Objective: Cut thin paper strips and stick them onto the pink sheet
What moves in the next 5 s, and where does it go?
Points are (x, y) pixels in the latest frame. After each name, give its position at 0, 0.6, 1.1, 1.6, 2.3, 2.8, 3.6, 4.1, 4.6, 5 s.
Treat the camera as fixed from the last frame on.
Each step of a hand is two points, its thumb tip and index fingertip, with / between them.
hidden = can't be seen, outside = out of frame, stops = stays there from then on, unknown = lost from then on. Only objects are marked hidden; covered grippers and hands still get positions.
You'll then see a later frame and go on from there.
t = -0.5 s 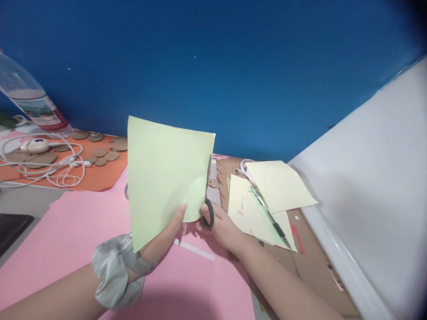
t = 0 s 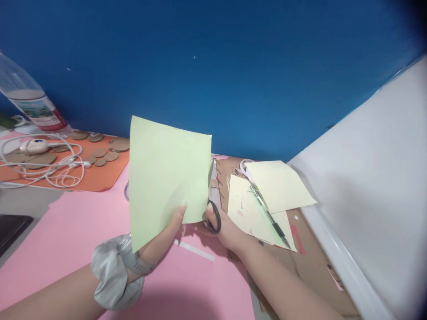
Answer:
left hand: (185, 207)/(183, 202) (189, 209)/(180, 238) (191, 208)/(183, 238) (191, 207)/(183, 234) (189, 206)/(181, 235) (189, 206)/(180, 235) (189, 206)/(179, 236) (193, 207)/(181, 236) (191, 205)/(181, 235) (191, 206)/(183, 231)
right hand: (203, 200)/(202, 221) (210, 196)/(203, 212) (209, 194)/(208, 213) (206, 195)/(204, 214) stops

